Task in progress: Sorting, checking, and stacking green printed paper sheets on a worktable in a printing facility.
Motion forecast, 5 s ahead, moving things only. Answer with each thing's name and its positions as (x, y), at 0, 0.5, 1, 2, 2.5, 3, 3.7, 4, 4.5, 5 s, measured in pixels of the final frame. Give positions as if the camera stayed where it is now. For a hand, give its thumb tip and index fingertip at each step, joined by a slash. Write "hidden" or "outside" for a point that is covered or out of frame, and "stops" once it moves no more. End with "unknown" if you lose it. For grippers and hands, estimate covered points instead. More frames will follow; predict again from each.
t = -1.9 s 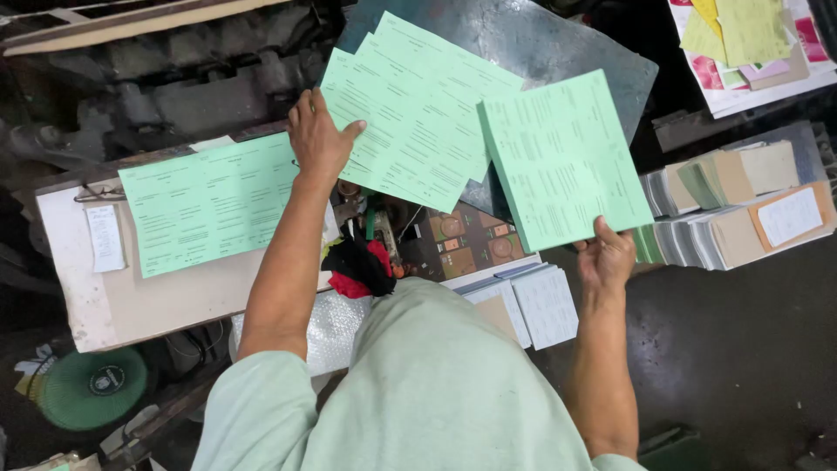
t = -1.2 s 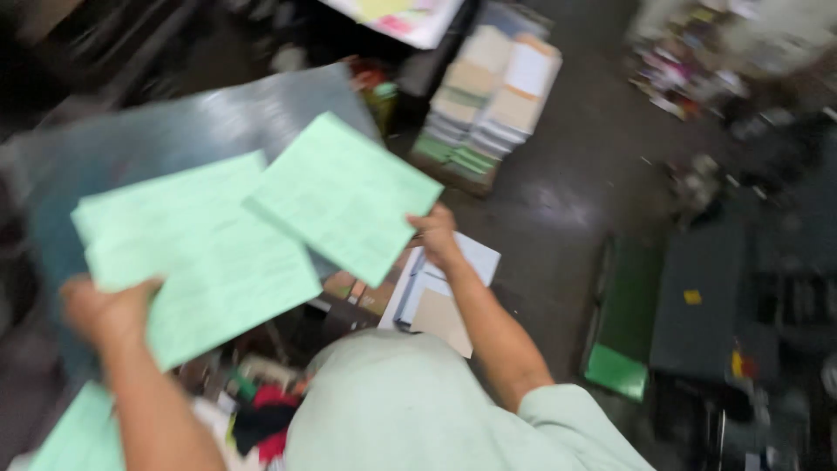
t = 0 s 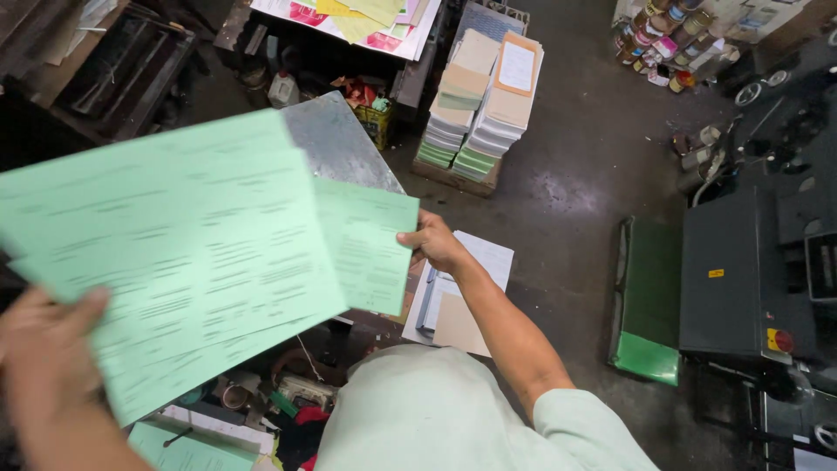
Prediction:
thick stack of green printed sheets: (362, 243) (329, 257) (333, 240) (309, 237) (306, 246) (305, 230) (297, 233) (264, 286) (263, 295) (277, 277)
few loose green printed sheets: (170, 262) (329, 253) (335, 245) hidden hidden hidden hidden hidden hidden hidden
left hand: (108, 295)/(97, 274) (262, 256)/(252, 243) (262, 265)/(255, 251) (241, 292)/(222, 274) (228, 271)/(177, 246) (251, 265)/(216, 247) (242, 288)/(210, 270) (218, 296)/(215, 286) (210, 299)/(210, 284) (207, 286)/(206, 283)
right hand: (401, 233)/(396, 216) (386, 216)/(380, 232) (390, 225)/(384, 207) (376, 224)/(371, 211) (379, 214)/(386, 158) (360, 217)/(364, 188) (353, 219)/(348, 202) (345, 244)/(311, 220) (331, 261)/(285, 252) (325, 234)/(326, 215)

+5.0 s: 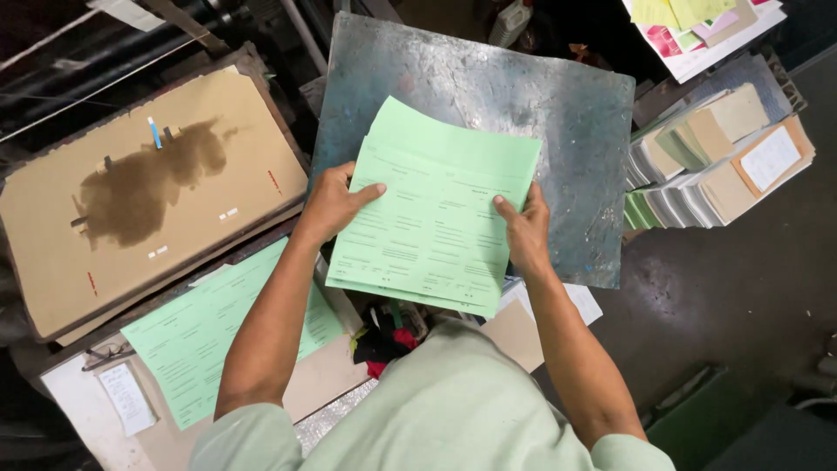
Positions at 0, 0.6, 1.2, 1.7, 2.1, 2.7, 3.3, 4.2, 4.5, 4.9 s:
thick stack of green printed sheets: (434, 209) (433, 216) (433, 219) (425, 237) (422, 233) (401, 153) (401, 211) (399, 218) (399, 191) (399, 223)
left hand: (382, 180)/(379, 176) (379, 186)/(385, 172) (411, 119)/(410, 99) (412, 165)/(383, 109) (376, 215)/(365, 200) (322, 208)/(328, 189) (342, 233)/(330, 201) (345, 235)/(331, 219) (347, 229)/(328, 201) (344, 243)/(341, 213)
right hand: (497, 198)/(508, 180) (502, 214)/(511, 198) (500, 216)/(502, 216) (494, 219)/(498, 207) (494, 211)/(490, 205) (518, 207)/(514, 186) (492, 233)/(511, 194) (482, 230)/(489, 205) (477, 207)/(480, 180) (471, 218)/(474, 177)

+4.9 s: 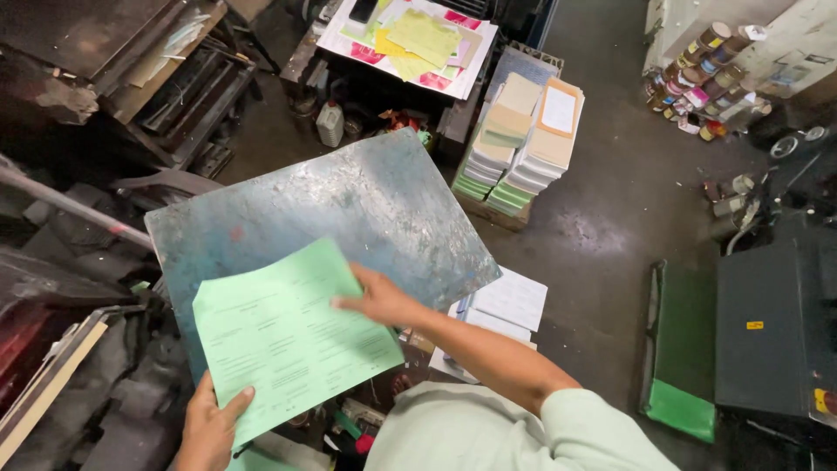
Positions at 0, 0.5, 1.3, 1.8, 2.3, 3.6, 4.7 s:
thick stack of green printed sheets: (290, 340) (289, 342) (260, 317) (296, 316) (304, 342) (302, 324) (314, 337)
left hand: (250, 390)/(237, 363) (235, 386)/(230, 368) (167, 384)/(166, 363) (234, 341)/(219, 311) (240, 349)/(219, 322) (215, 303)/(211, 283) (262, 290)/(221, 260)
right hand: (347, 298)/(328, 265) (384, 301)/(360, 287) (347, 279)/(338, 273) (347, 275)/(337, 242) (297, 295)/(306, 240) (359, 302)/(350, 279) (368, 297)/(363, 272)

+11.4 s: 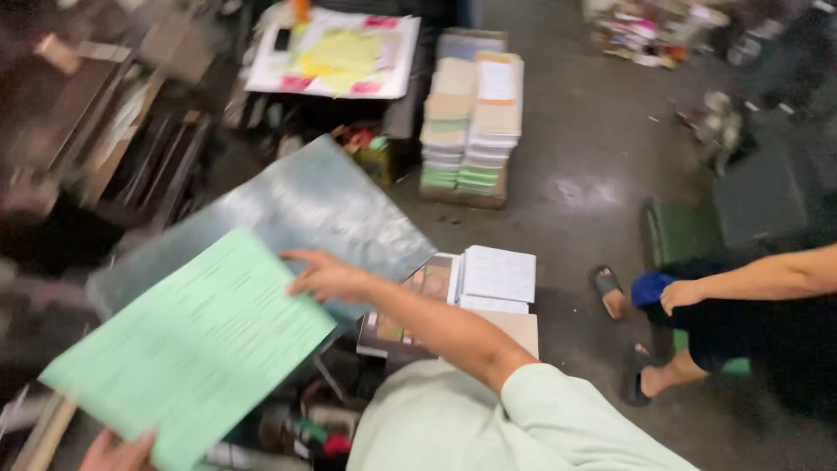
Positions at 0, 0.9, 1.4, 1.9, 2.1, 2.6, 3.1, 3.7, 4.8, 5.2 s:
thick stack of green printed sheets: (194, 347) (250, 321) (232, 313) (230, 311) (229, 310) (230, 309) (232, 309) (221, 299) stops
left hand: (162, 420)/(158, 425) (180, 364)/(175, 350) (178, 348)/(168, 339) (176, 350)/(166, 340) (175, 350)/(166, 340) (177, 348)/(165, 336) (175, 345)/(165, 333) (147, 390)/(125, 381) outside outside
right hand: (290, 291)/(281, 257) (286, 264)/(283, 247) (254, 281)/(241, 267) (268, 293)/(260, 281) (249, 293)/(235, 277) (276, 257)/(263, 242) (316, 243)/(317, 222) (323, 305)/(318, 279) (301, 289)/(302, 279) (296, 361)/(297, 352)

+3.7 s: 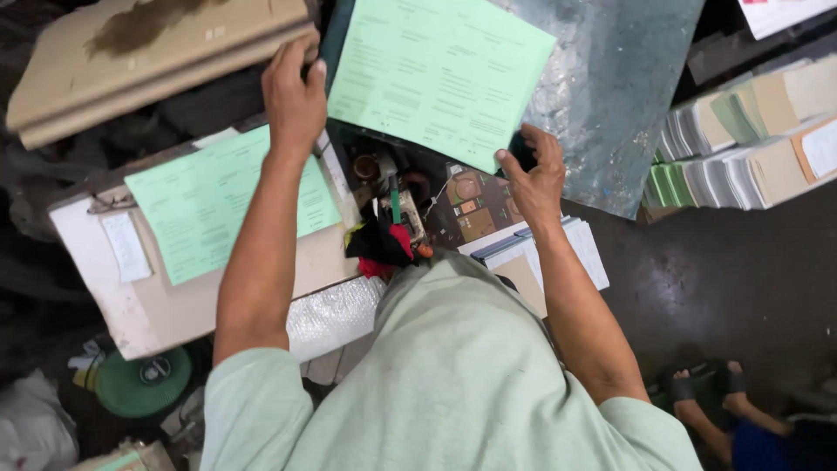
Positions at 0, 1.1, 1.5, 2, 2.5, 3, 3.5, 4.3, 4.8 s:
bubble-wrap padded stool: (333, 318) (322, 315) (327, 312) (346, 308) (328, 300) hidden hidden hidden hidden
left hand: (323, 67)/(316, 39) (371, 318)/(341, 301) (370, 321)/(346, 295) (349, 342)/(359, 321) (322, 330)/(330, 317) (197, 285)/(142, 253) (209, 270)/(149, 238) (208, 277)/(143, 247) (207, 274)/(145, 247)
right hand: (500, 158)/(522, 132) (506, 126)/(509, 115) (443, 180)/(450, 174) (330, 219)/(342, 228) (321, 225)/(331, 234) (312, 230)/(321, 240) (286, 250)/(296, 267) (324, 184)/(308, 169) (330, 168)/(322, 165)

